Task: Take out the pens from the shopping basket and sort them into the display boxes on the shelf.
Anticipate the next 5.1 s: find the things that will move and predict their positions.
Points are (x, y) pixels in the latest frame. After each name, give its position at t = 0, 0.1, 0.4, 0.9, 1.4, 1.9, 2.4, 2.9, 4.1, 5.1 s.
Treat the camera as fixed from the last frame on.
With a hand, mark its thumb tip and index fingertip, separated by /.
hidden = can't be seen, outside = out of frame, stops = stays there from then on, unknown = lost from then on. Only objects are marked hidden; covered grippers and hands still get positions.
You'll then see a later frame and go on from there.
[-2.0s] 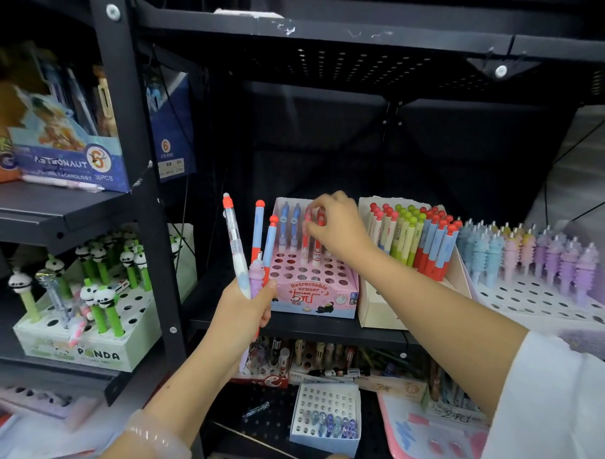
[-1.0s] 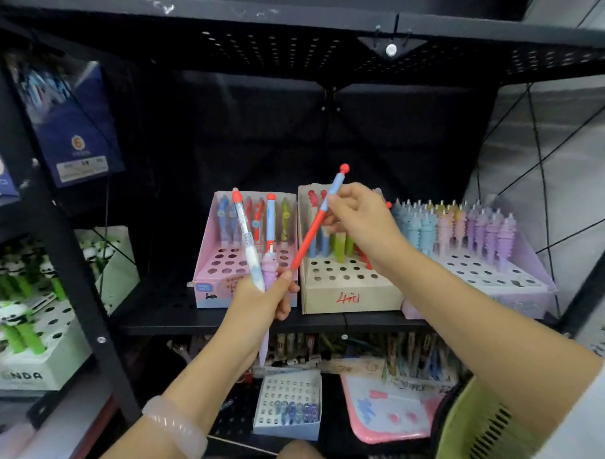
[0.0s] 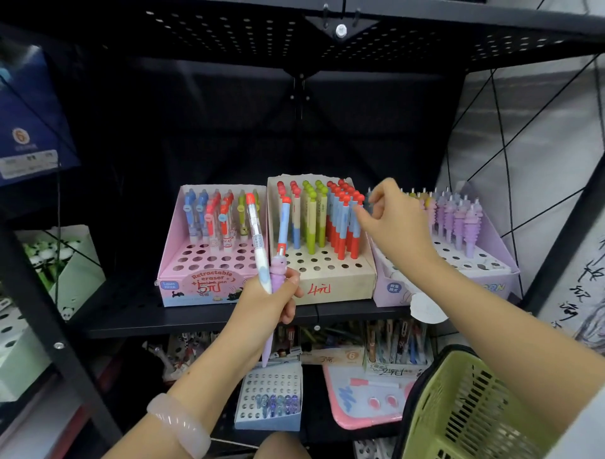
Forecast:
blue and red pen with red cap: (284, 232) (288, 231) (298, 228) (362, 212) (348, 235) hidden hidden hidden hidden (344, 232)
red and white eraser pen: (259, 242) (263, 242) (267, 238) (266, 242) (268, 244) (296, 247) (269, 249) (231, 214) (225, 232) (225, 232)
purple unicorn pen: (277, 282) (280, 284) (283, 283) (281, 285) (283, 286) (299, 289) (238, 288) (161, 312) (278, 253) (496, 216)
left hand: (293, 275)/(301, 280) (296, 276)/(304, 279) (302, 272)/(310, 272) (299, 280)/(301, 292) (299, 283)/(301, 293) (321, 284)/(317, 288) (256, 270)/(262, 278) (156, 274)/(173, 266) (273, 245)/(274, 233) (420, 262)/(427, 244)
right hand: (354, 204)/(368, 203) (325, 204)/(331, 209) (296, 225)/(295, 231) (360, 199)/(362, 201) (340, 219)/(352, 220) (300, 221)/(293, 230) (274, 210)/(265, 228) (231, 177)/(230, 178) (285, 223)/(283, 227) (504, 190)/(507, 195)

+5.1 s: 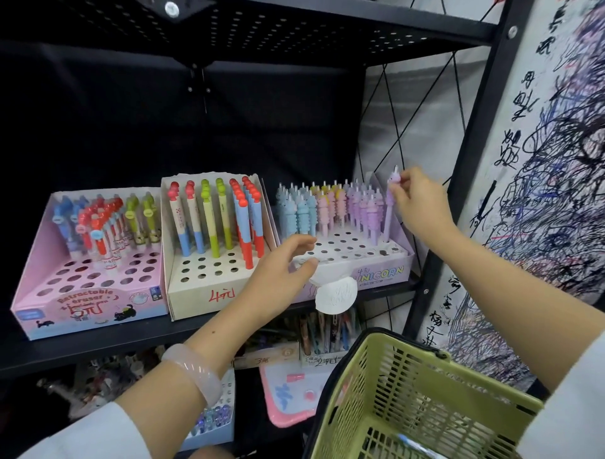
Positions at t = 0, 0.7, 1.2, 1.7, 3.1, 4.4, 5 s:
purple unicorn pen: (390, 203) (392, 213) (386, 219) stops
blue eraser pen with red and white tip: hidden hidden hidden hidden hidden (157, 279) (60, 265)
green and white eraser pen: hidden hidden hidden hidden hidden (158, 243) (49, 249)
red and white eraser pen: hidden hidden hidden hidden hidden (153, 270) (36, 260)
green and white eraser pen: hidden hidden hidden hidden hidden (142, 333) (38, 325)
blue and red pen with red cap: hidden hidden hidden hidden (419, 348) (124, 247) outside
blue and cream pen with red cap: hidden hidden hidden hidden outside (165, 365) (77, 331)
light blue unicorn pen: hidden hidden hidden hidden (401, 356) (104, 249) outside
blue eraser pen with red and white tip: hidden hidden hidden hidden hidden (115, 275) outside
left hand: (316, 255)/(321, 236) (324, 262)/(329, 240) (355, 280)/(362, 258) (406, 438)/(414, 425) (440, 442)/(426, 371) (168, 297)/(169, 294) (47, 279)/(51, 289)
right hand: (393, 179)/(398, 183) (397, 197)/(398, 200) (394, 227)/(392, 211) outside (395, 367)/(393, 361) (163, 242)/(167, 238) (82, 221)/(82, 230)

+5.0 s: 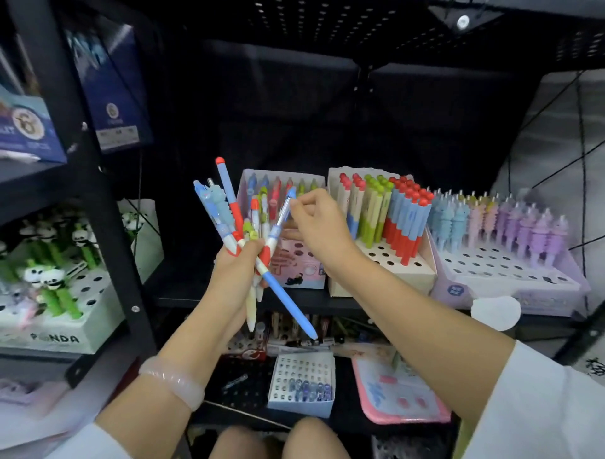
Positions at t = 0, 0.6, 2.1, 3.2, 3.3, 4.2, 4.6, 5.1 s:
blue eraser pen with red and white tip: (277, 230) (266, 180) hidden (263, 202) stops
green and white eraser pen: (265, 216) (217, 228) (279, 217) (305, 198) (302, 210) hidden hidden hidden
red and white eraser pen: (255, 222) (206, 224) (262, 224) (248, 230) (249, 230) (286, 221) (281, 223) (300, 201)
green and white eraser pen: (251, 274) (207, 275) (250, 243) (237, 254) (237, 253) (265, 251) (261, 249) (250, 253)
blue and red pen with red cap: (232, 201) (186, 204) (249, 196) (230, 204) (229, 204) (250, 204) (245, 196) (228, 205)
blue and cream pen with red cap: (274, 286) (226, 283) (253, 299) (247, 302) (247, 302) (265, 309) (257, 310) (250, 314)
light blue unicorn pen: (221, 206) (176, 208) (235, 205) (218, 212) (217, 212) (229, 209) (234, 208) (217, 217)
blue eraser pen with red and white tip: (217, 220) (173, 220) (223, 221) (208, 227) (207, 227) (241, 224) (248, 225) (231, 232)
left hand: (258, 239)/(263, 248) (213, 245)/(217, 246) (262, 246)/(264, 248) (249, 252)/(252, 255) (250, 254)/(252, 255) (274, 254)/(275, 256) (270, 252)/(267, 247) (258, 253)/(255, 256)
right hand: (292, 197)/(292, 205) (269, 146)/(280, 144) (271, 171)/(279, 170) (303, 175)/(312, 169) (299, 190)/(309, 186) (299, 193)/(285, 198) (289, 179)/(295, 189) (309, 169)/(308, 165)

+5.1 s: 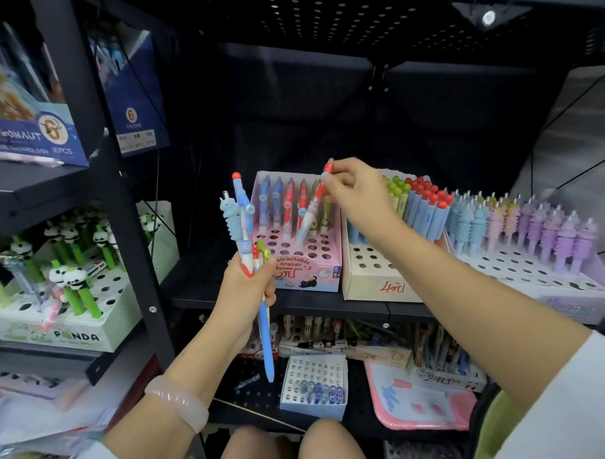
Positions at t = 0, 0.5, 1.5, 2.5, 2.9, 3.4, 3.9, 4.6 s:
red and white eraser pen: (314, 203) (300, 225) stops
green and white eraser pen: (264, 256) (265, 257) (417, 199) (401, 218) (406, 215) (379, 139) (331, 202) (326, 213)
blue and red pen with red cap: (243, 208) (239, 208) (321, 213) (346, 215) (334, 217) (264, 211) (256, 219) (280, 220)
blue and cream pen with red cap: (264, 317) (265, 319) (325, 316) (346, 316) (337, 316) (279, 308) (271, 315) (278, 319)
light blue unicorn pen: (232, 220) (229, 220) (312, 216) (332, 214) (321, 214) (248, 210) (243, 219) (258, 220)
blue eraser pen with red and white tip: (246, 235) (245, 235) (319, 234) (339, 236) (328, 236) (258, 229) (251, 237) (263, 239)
left hand: (272, 256)/(269, 259) (274, 256)/(271, 260) (336, 253)/(335, 271) (360, 255)/(358, 270) (349, 255)/(347, 271) (282, 244)/(285, 260) (276, 252)/(275, 266) (287, 254)/(294, 268)
right hand: (324, 172)/(323, 167) (298, 215)/(303, 199) (416, 176)/(427, 164) (396, 196)/(404, 196) (411, 183)/(412, 194) (375, 114)/(377, 113) (335, 177)/(338, 176) (317, 187)/(323, 193)

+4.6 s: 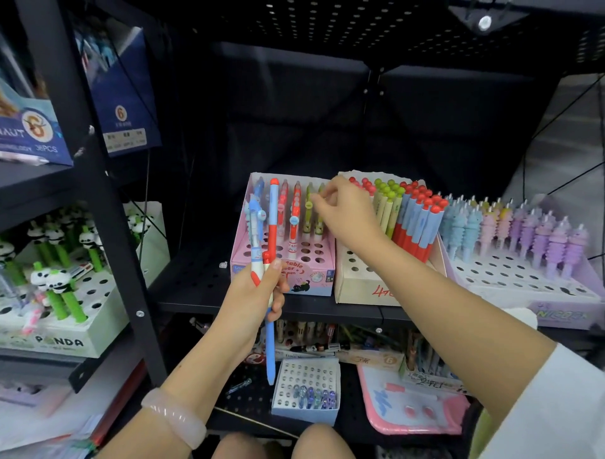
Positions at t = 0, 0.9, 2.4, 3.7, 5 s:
blue and red pen with red cap: (272, 222) (474, 214) hidden (442, 234) (442, 234)
blue and cream pen with red cap: (269, 324) (364, 321) (370, 240) hidden (357, 221)
light blue unicorn pen: (251, 222) (353, 227) (313, 232) (337, 239) (486, 232)
blue eraser pen with red and white tip: (255, 242) (362, 244) (325, 247) (323, 247) (453, 256)
left hand: (279, 258)/(286, 272) (380, 265)/(377, 277) (344, 268)/(343, 269) (339, 266)/(346, 255) (453, 276)/(459, 282)
right hand: (310, 190)/(317, 195) (485, 189)/(485, 197) (393, 195)/(388, 206) (335, 213)/(348, 220) (488, 214)/(492, 213)

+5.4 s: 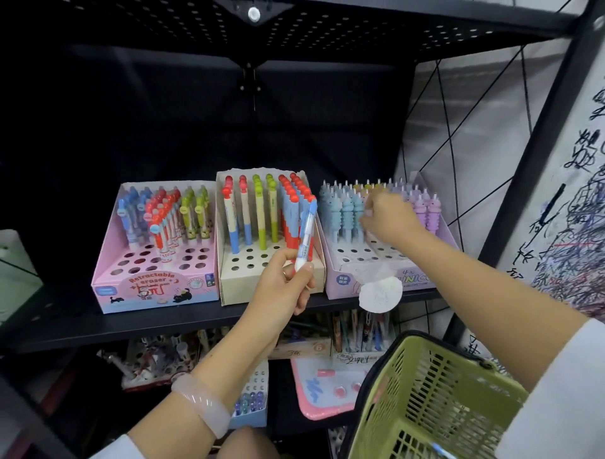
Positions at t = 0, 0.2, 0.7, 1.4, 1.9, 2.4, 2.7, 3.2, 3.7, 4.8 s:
blue eraser pen with red and white tip: (305, 240) (283, 242) (184, 235) (134, 219) (142, 221) (142, 221) (142, 221) hidden hidden hidden
left hand: (309, 262)/(310, 260) (294, 263)/(285, 260) (198, 262)/(183, 251) (72, 278)/(76, 256) (83, 273)/(86, 254) (163, 266)/(169, 248) (348, 342)/(360, 330) (446, 454)/(452, 450) outside (464, 458)/(452, 425)
right hand: (364, 212)/(368, 207) (293, 188)/(306, 202) (185, 195)/(190, 195) (130, 200)/(138, 194) (139, 199)/(141, 182) (177, 203)/(167, 203) (360, 311)/(347, 312) outside outside (456, 454)/(461, 445)

